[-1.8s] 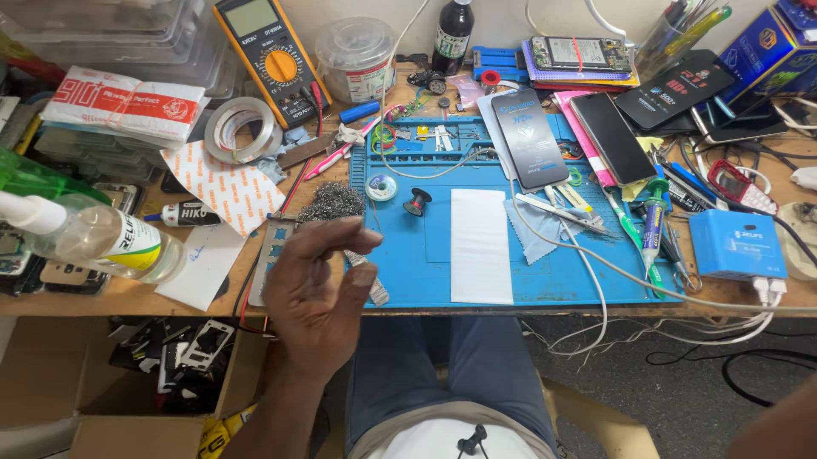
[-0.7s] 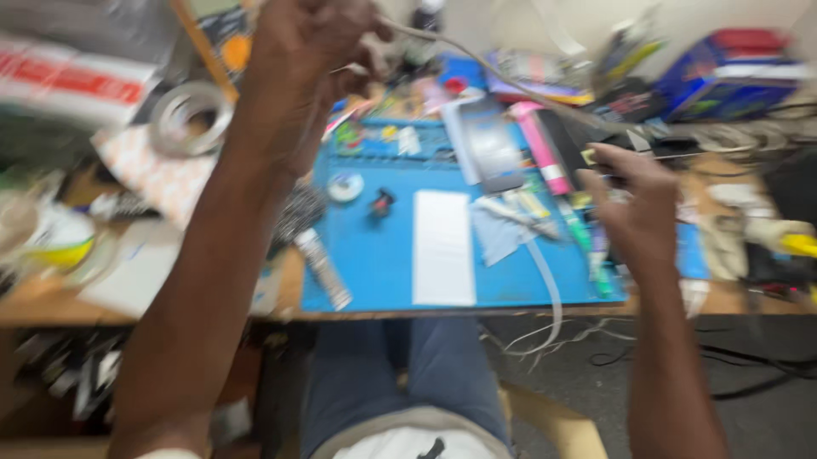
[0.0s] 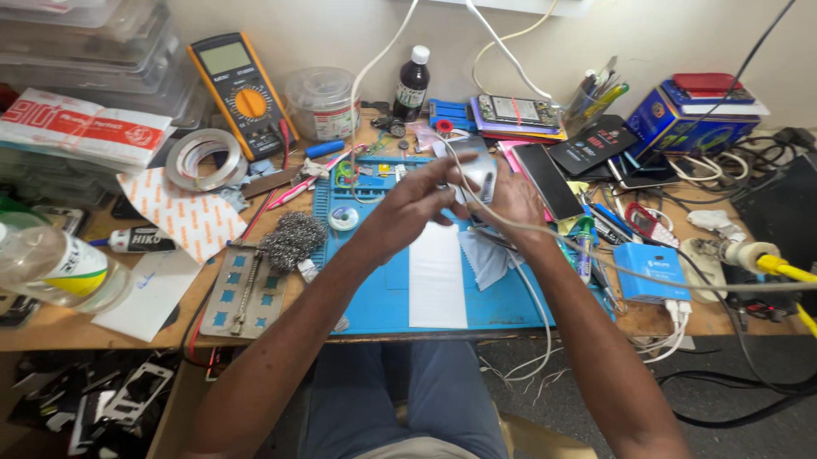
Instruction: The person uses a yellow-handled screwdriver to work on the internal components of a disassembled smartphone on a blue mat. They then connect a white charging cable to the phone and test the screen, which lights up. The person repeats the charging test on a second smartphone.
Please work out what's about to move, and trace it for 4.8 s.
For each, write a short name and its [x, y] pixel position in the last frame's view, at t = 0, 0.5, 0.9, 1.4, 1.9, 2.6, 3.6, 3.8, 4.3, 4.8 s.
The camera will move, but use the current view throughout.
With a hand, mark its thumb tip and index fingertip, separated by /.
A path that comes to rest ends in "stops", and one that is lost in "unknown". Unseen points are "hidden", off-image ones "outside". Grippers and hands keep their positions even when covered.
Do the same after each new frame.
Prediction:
black smartphone with printed screen protector: [477, 186] [506, 164] [606, 133] [450, 264] [483, 204] [402, 249] [410, 255] [411, 255] [408, 226] [400, 234]
white charging cable: [546, 325] [543, 311] [547, 320] [482, 395] [465, 364] [430, 384] stops
long grey-beige cable: [536, 229] [547, 260] [536, 88] [667, 168] [623, 193] [531, 247] stops
left hand: [452, 195]/[471, 152] [464, 218]/[484, 196] [549, 50]/[537, 62] [605, 119]/[604, 125] [455, 61]/[480, 101] [399, 231]/[403, 219] [408, 235]/[410, 223] [409, 238]/[412, 223] [367, 207]/[392, 204] [406, 208]/[416, 200]
right hand: [464, 209]/[499, 157] [517, 167]/[518, 158] [608, 144]/[616, 131] [460, 282]/[455, 265] [480, 239]/[484, 217] [434, 240]/[427, 234] [437, 254]/[434, 243] [441, 253]/[437, 243] [435, 257]/[430, 231] [429, 262]/[424, 237]

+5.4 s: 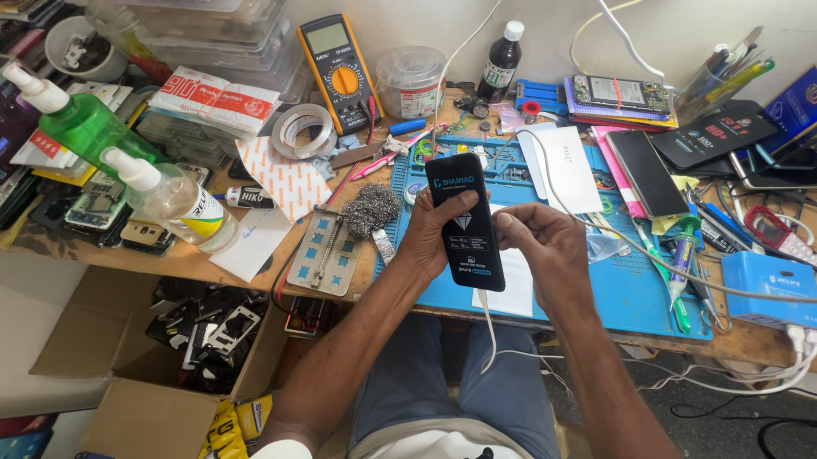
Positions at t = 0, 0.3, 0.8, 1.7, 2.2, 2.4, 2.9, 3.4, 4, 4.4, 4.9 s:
black smartphone with printed screen protector: [465, 222] [465, 225] [470, 231] [481, 232] [467, 213] [463, 210] [411, 177] [409, 192] [410, 189] [420, 192] [465, 213]
white charging cable: [493, 357] [493, 357] [493, 357] [493, 357] [493, 357] [493, 357] [500, 372] [500, 351] [511, 360] [498, 362] [484, 364]
left hand: [474, 199]/[473, 189] [473, 203]/[473, 192] [480, 208]/[481, 198] [495, 209]/[495, 202] [437, 171]/[472, 176] [418, 201]/[492, 197] [362, 169]/[426, 147] [356, 195]/[412, 158] [358, 198]/[425, 166] [374, 200]/[446, 174] [423, 203]/[490, 187]
right hand: [501, 220]/[494, 215] [498, 225]/[495, 223] [505, 232]/[502, 228] [520, 232]/[515, 227] [496, 255]/[490, 238] [495, 250]/[488, 232] [477, 288]/[469, 304] [473, 252]/[459, 261] [469, 256]/[460, 269] [470, 260]/[465, 275] [501, 254]/[495, 231]

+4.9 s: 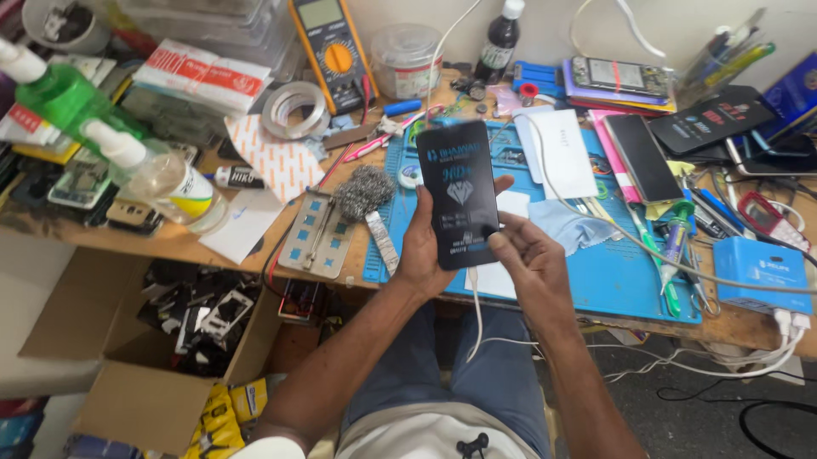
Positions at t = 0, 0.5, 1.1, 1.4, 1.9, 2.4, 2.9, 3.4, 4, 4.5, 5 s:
black smartphone with printed screen protector: [460, 195] [486, 210] [475, 222] [460, 218] [485, 226] [504, 258] [569, 160] stops
white charging cable: [477, 342] [477, 342] [477, 342] [477, 342] [477, 342] [525, 391] [568, 302] [579, 287] stops
left hand: [417, 184]/[485, 169] [465, 248]/[466, 235] [460, 256]/[460, 231] [451, 233]/[452, 218] [469, 233]/[474, 225] [459, 217]/[461, 193] [536, 297]/[547, 270] [463, 302]/[465, 276] [286, 232]/[229, 145] [405, 271]/[386, 233] [402, 271]/[398, 243]
right hand: [495, 237]/[489, 214] [494, 243]/[492, 225] [483, 259]/[483, 237] [474, 260]/[473, 240] [488, 262]/[489, 239] [520, 284]/[510, 270] [581, 177]/[575, 177] [580, 176]/[598, 169] outside [675, 293]/[682, 284] [572, 317]/[578, 313]

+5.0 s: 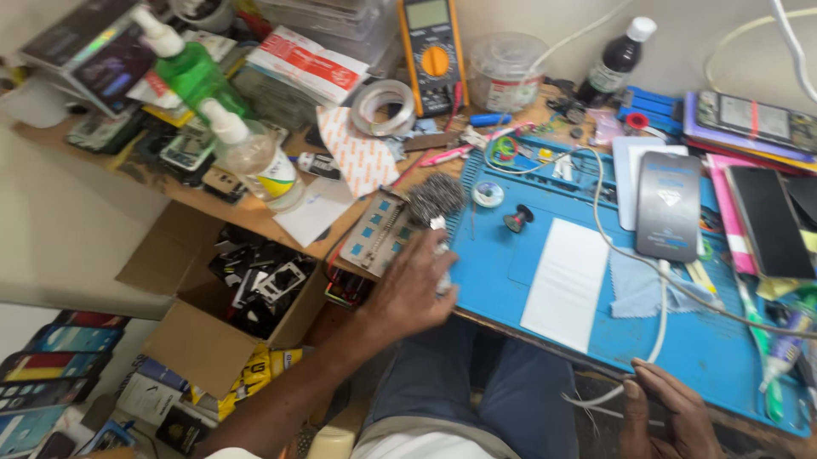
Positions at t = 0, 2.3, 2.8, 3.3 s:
long grey-beige cable: [677, 287] outside outside [784, 92]
right hand: [635, 382]/[642, 379] outside unknown

